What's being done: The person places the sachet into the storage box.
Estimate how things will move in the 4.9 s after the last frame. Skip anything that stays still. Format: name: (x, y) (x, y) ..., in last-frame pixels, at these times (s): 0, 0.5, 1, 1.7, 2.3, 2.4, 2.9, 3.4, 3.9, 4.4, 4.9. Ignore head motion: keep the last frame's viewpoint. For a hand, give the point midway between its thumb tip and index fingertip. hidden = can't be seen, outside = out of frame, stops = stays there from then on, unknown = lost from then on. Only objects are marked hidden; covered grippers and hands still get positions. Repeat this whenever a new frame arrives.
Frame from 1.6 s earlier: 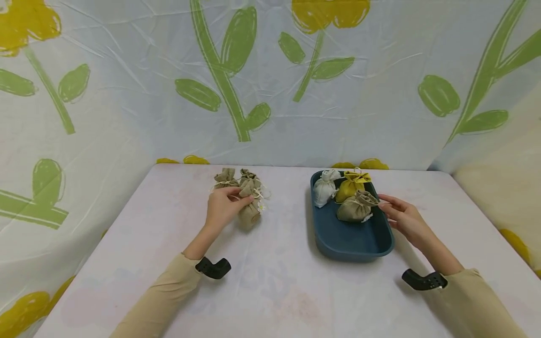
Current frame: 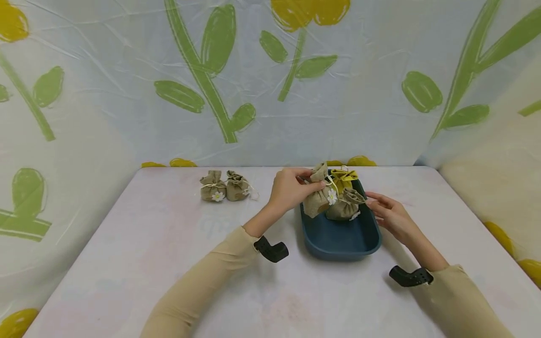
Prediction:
left hand: (329, 179) (330, 184) (330, 189) (325, 192) (318, 196) (314, 196) (284, 192) (247, 190) (217, 189) (206, 184) (219, 183)

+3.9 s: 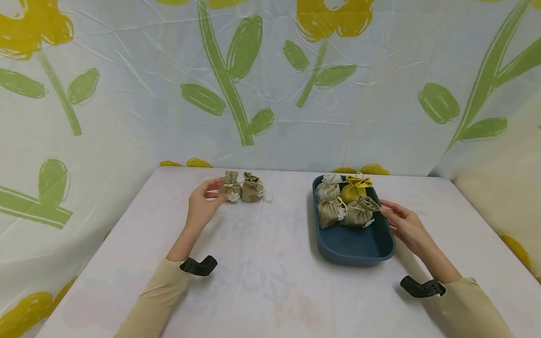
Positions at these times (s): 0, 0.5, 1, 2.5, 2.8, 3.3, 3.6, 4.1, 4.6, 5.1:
beige drawstring sachet with flower: (229, 188) (229, 188) (229, 187) (223, 197) (223, 198) (236, 205) (250, 208) (275, 209) (295, 210) (314, 209)
left hand: (235, 188) (223, 183) (236, 183) (230, 193) (230, 194) (244, 199) (259, 201) (284, 203) (305, 204) (324, 201)

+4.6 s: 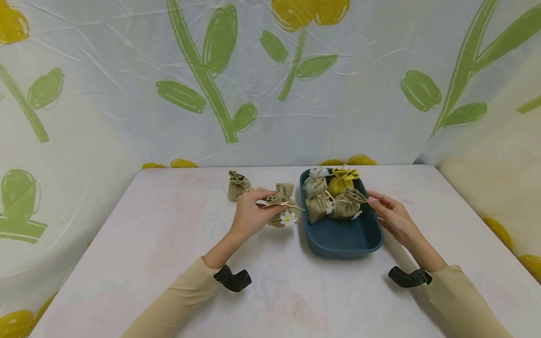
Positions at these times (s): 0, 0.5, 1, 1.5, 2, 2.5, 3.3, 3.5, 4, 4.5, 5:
beige drawstring sachet with flower: (281, 207) (300, 206) (320, 202) (338, 203) (353, 214) (356, 226) (358, 232) stops
left hand: (292, 201) (311, 197) (331, 193) (351, 193) (364, 202) (371, 215) (371, 225) (370, 224) (360, 218) (340, 204) (314, 196)

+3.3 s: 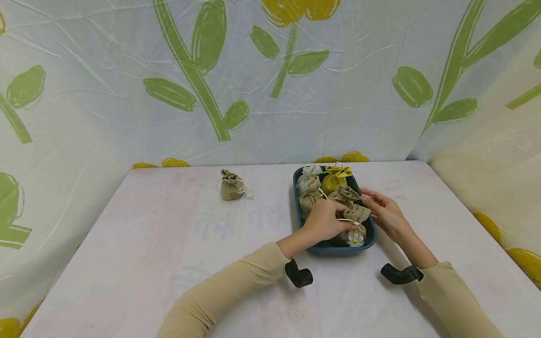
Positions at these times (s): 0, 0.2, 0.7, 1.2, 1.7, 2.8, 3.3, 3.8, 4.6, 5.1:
beige drawstring sachet with flower: (232, 187) (232, 187) (232, 187) (232, 187) (232, 187) (232, 187) (232, 187) (230, 185) (232, 187) (244, 194)
left hand: (364, 222) (363, 221) (353, 215) (334, 202) (307, 194) (251, 182) (232, 173) (237, 175) (243, 180) (253, 183)

